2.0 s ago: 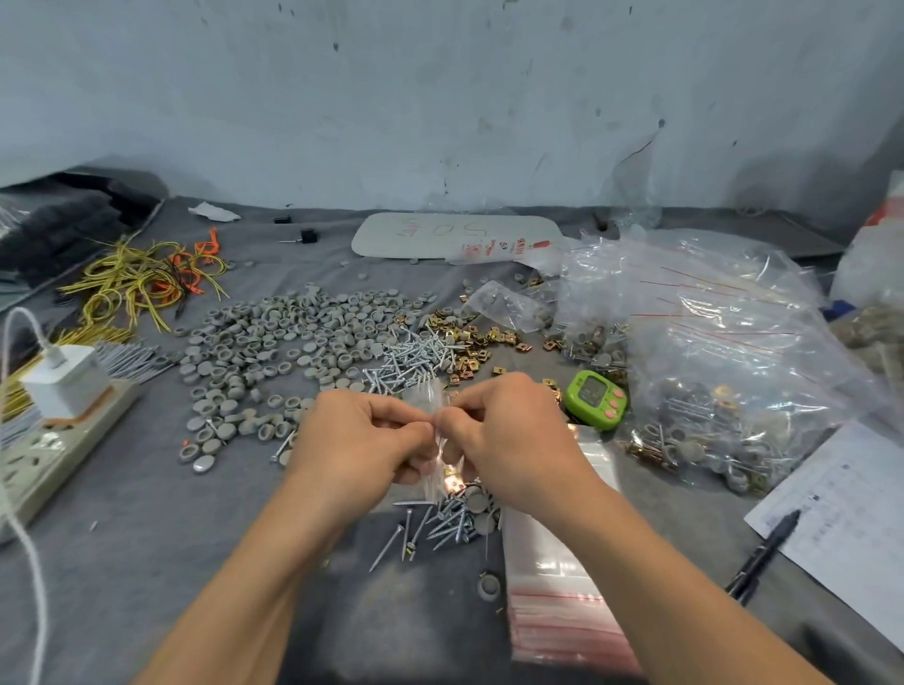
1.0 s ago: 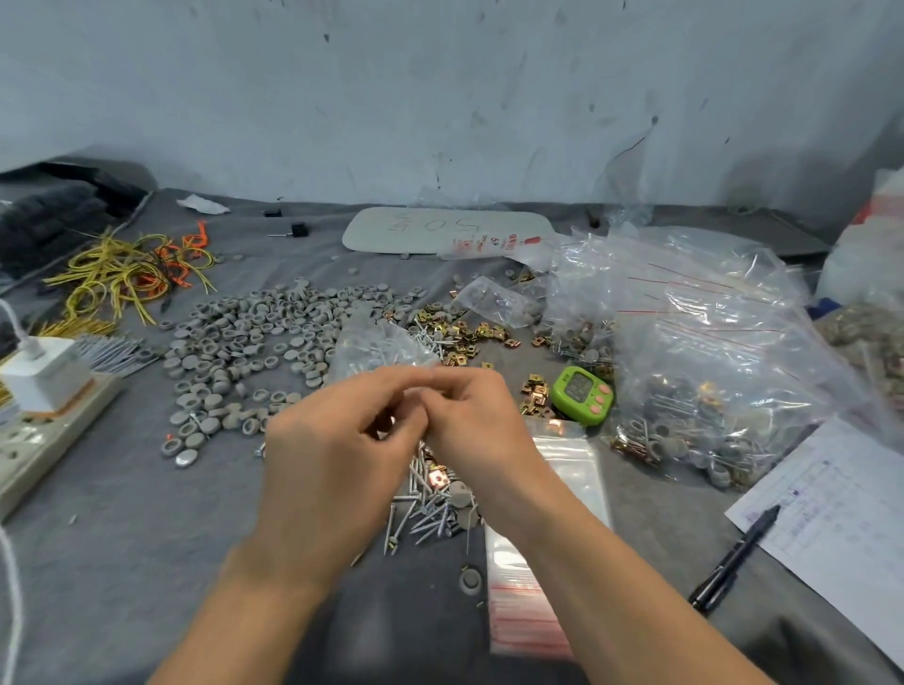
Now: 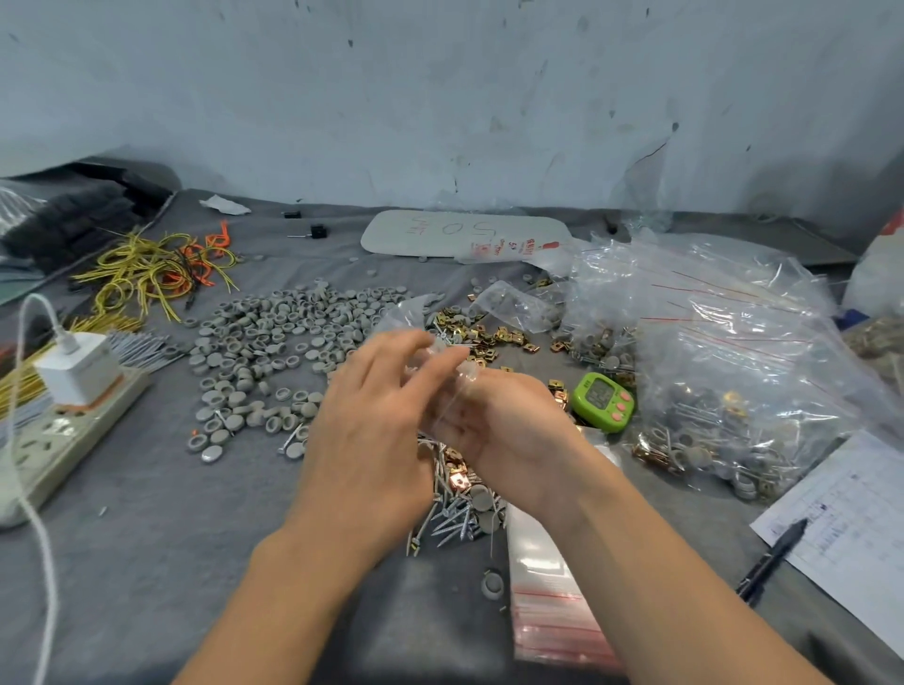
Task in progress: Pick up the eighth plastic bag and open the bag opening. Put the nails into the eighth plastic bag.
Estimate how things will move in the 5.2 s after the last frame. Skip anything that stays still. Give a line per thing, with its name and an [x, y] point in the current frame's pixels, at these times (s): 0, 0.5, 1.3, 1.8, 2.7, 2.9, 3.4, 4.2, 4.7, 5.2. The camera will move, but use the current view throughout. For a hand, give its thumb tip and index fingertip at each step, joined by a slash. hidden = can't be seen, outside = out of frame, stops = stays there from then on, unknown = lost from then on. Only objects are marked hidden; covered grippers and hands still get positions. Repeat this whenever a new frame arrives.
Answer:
small clear zip bag: [424, 346] [385, 404] [391, 408] [391, 410] [426, 427] [445, 428] [425, 414] [419, 401] [439, 412] [458, 415]
stack of red-striped zip bags: [558, 565] [582, 562] [593, 574] [668, 546] [674, 556] stops
left hand: [413, 458]/[456, 351] [374, 438]/[385, 362] [371, 441]/[389, 366] [376, 444]/[388, 364] [418, 467]/[440, 355] [459, 458]/[465, 378] [439, 444]/[460, 389] [428, 437]/[422, 359] [447, 452]/[445, 373] [488, 436]/[460, 382]
right hand: [439, 389]/[409, 370] [506, 450]/[498, 422] [569, 482]/[542, 424] [673, 444]/[626, 413] [555, 440]/[529, 441] [483, 433]/[476, 421] [420, 412]/[411, 414] [568, 457]/[557, 446] [548, 410]/[549, 418] [482, 379]/[471, 384]

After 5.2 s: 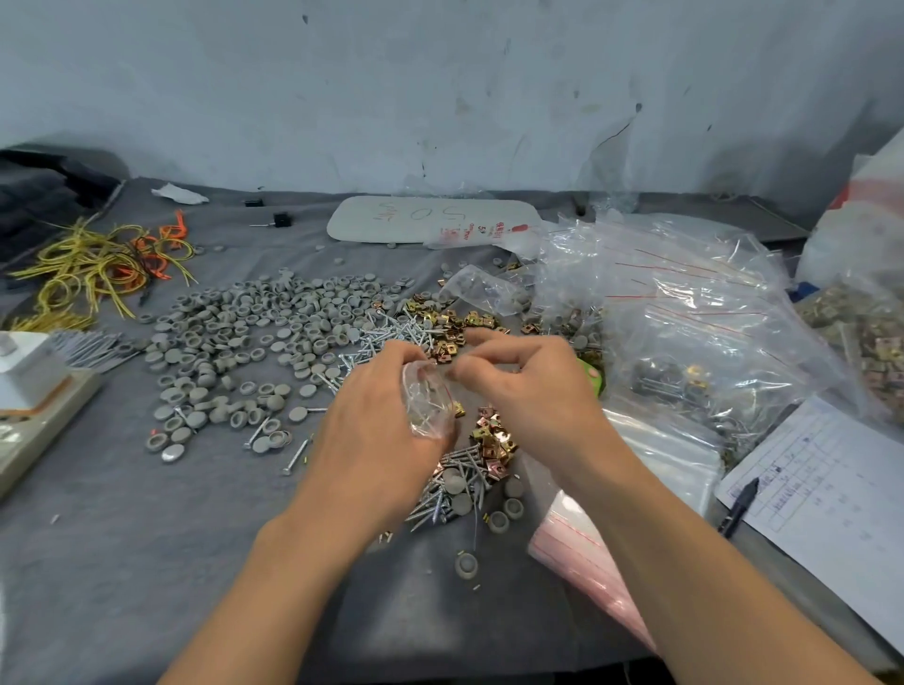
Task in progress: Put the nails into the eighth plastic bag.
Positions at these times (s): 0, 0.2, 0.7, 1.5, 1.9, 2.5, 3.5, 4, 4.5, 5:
small clear zip bag: [427, 400] [402, 393] [407, 395] [431, 413] [388, 387] [397, 393] [397, 390] [409, 401] [436, 419] [384, 392]
left hand: [457, 419]/[426, 366] [444, 409]/[405, 365] [447, 401]/[408, 373] [450, 437]/[438, 387] [420, 403]/[389, 362] [429, 410]/[396, 372] [436, 411]/[404, 370] [438, 415]/[409, 377] [463, 444]/[443, 391] [399, 397]/[382, 372]
right hand: [448, 363]/[437, 368] [495, 421]/[503, 435] [485, 479]/[534, 467] [436, 410]/[412, 395] [491, 378]/[467, 387] [524, 487]/[513, 487] [486, 422]/[476, 426] [503, 526]/[487, 504] [440, 424]/[438, 407] [432, 469]/[441, 458]

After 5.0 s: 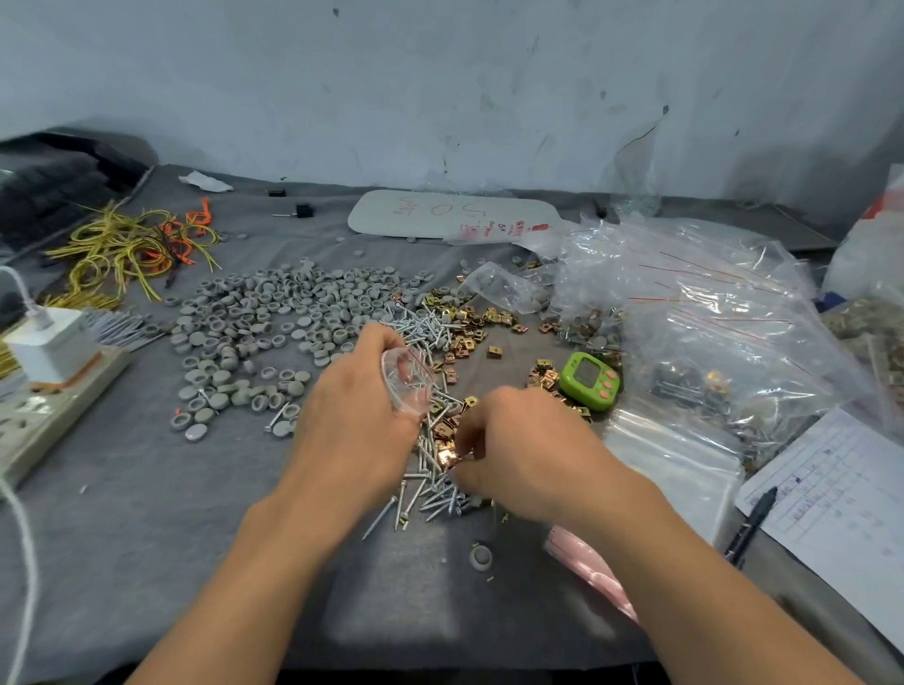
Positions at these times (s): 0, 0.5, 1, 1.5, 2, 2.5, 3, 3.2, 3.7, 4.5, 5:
small clear zip bag: [405, 381] [408, 384] [437, 403] [396, 378] [404, 381] [412, 386] [393, 385] [390, 384] [391, 386] [385, 390] [417, 403]
left hand: [419, 387]/[405, 361] [422, 392]/[403, 363] [461, 423]/[445, 380] [428, 390]/[401, 355] [431, 389]/[405, 361] [433, 398]/[409, 366] [416, 401]/[389, 362] [411, 402]/[386, 361] [407, 405]/[385, 365] [405, 406]/[380, 369] [440, 417]/[423, 380]
right hand: [449, 460]/[458, 450] [475, 458]/[462, 450] [434, 401]/[423, 394] [506, 418]/[487, 411] [521, 443]/[513, 445] [490, 393]/[505, 428] [494, 393]/[476, 399] [480, 406]/[479, 411] [488, 403]/[479, 415] [489, 383]/[462, 389] [409, 394]/[403, 386]

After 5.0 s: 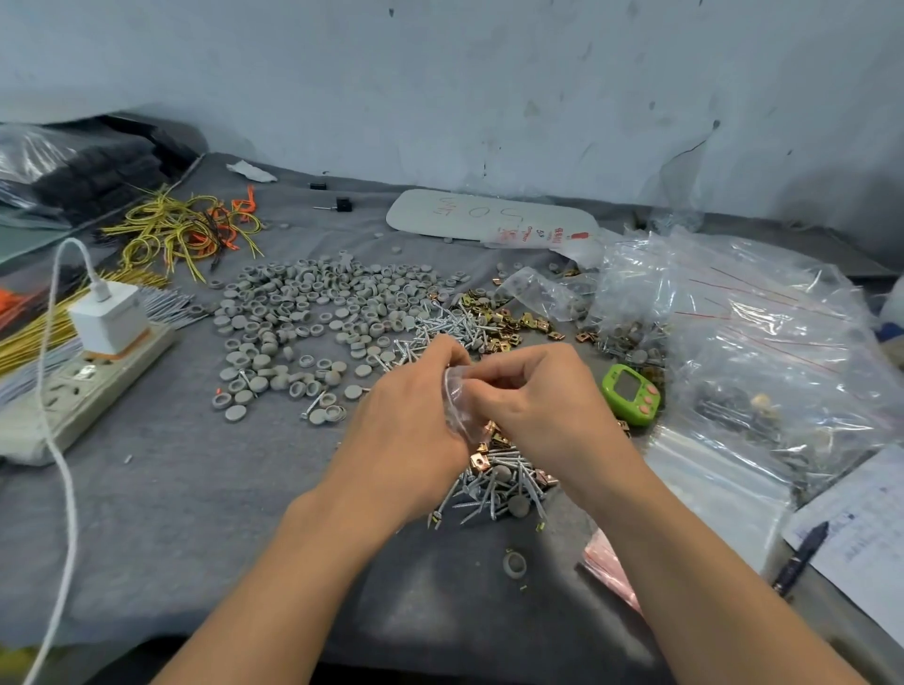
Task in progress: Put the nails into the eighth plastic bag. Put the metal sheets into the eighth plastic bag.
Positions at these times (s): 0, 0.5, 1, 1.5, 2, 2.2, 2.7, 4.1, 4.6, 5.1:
small clear zip bag: [459, 403] [409, 375] [418, 378] [449, 386] [436, 384] [435, 384] [422, 374] [408, 380] [406, 384] [414, 390]
left hand: [479, 418]/[468, 380] [431, 386]/[409, 355] [439, 388]/[417, 360] [490, 408]/[472, 367] [467, 409]/[468, 370] [479, 422]/[475, 371] [454, 387]/[454, 355] [412, 406]/[413, 344] [412, 408]/[412, 346] [426, 414]/[422, 350]
right hand: [452, 392]/[447, 383] [481, 435]/[465, 423] [496, 408]/[490, 410] [471, 398]/[466, 415] [451, 400]/[450, 416] [466, 408]/[455, 426] [526, 377]/[523, 394] [484, 435]/[467, 441] [488, 430]/[483, 426] [461, 393]/[455, 402]

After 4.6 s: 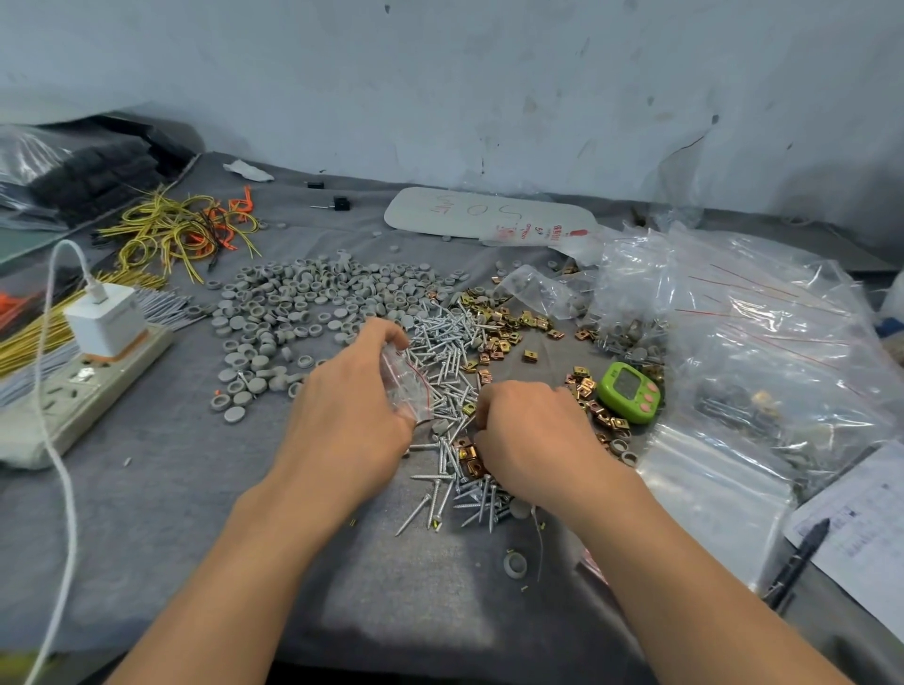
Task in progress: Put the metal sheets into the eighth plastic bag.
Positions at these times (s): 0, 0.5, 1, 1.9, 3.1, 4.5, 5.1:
small clear zip bag: [405, 384] [413, 390] [445, 407] [419, 372] [452, 409] [403, 372] [410, 378]
left hand: [411, 408]/[411, 346] [425, 414]/[421, 350] [472, 430]/[464, 371] [440, 398]/[432, 343] [461, 425]/[472, 363] [408, 385]/[412, 323] [410, 404]/[423, 328]
right hand: [488, 429]/[483, 425] [460, 393]/[454, 401] [434, 395]/[434, 401] [460, 439]/[464, 429] [448, 415]/[446, 388] [511, 400]/[496, 395] [509, 399]/[508, 394]

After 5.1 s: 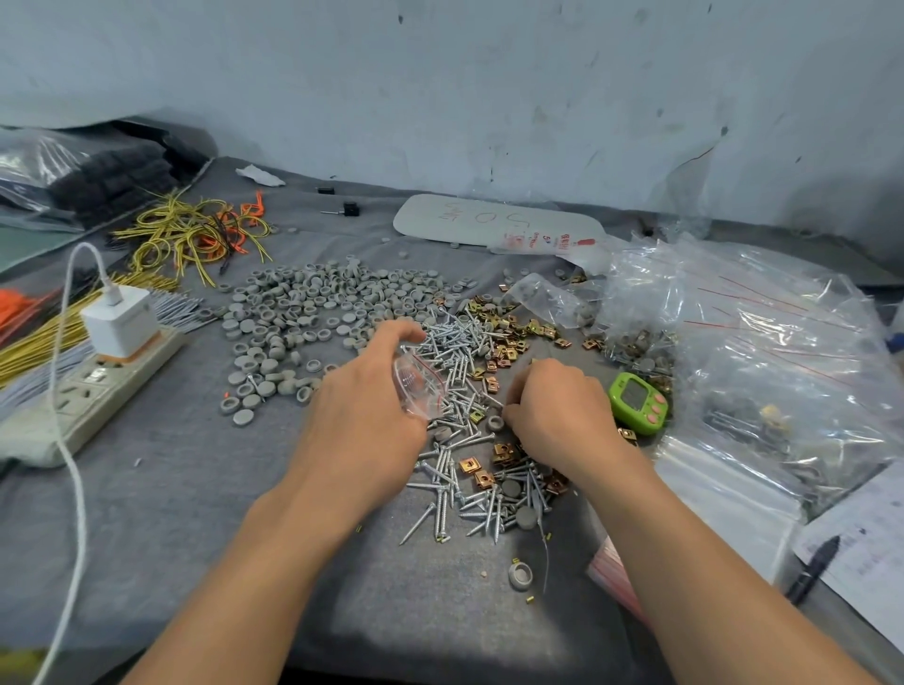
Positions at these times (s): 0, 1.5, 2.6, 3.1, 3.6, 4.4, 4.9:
small clear zip bag: [418, 384] [448, 404] [429, 399] [421, 384] [401, 372] [410, 388] [397, 388]
left hand: [418, 411]/[432, 335] [449, 414]/[458, 353] [450, 416]/[446, 367] [448, 395]/[423, 371] [403, 393]/[390, 340] [424, 407]/[400, 357] [400, 409]/[389, 357]
right hand: [515, 407]/[515, 402] [485, 380]/[476, 389] [442, 370]/[428, 395] [486, 346]/[471, 347] [481, 406]/[475, 405] [486, 387]/[476, 400] [468, 463]/[460, 464]

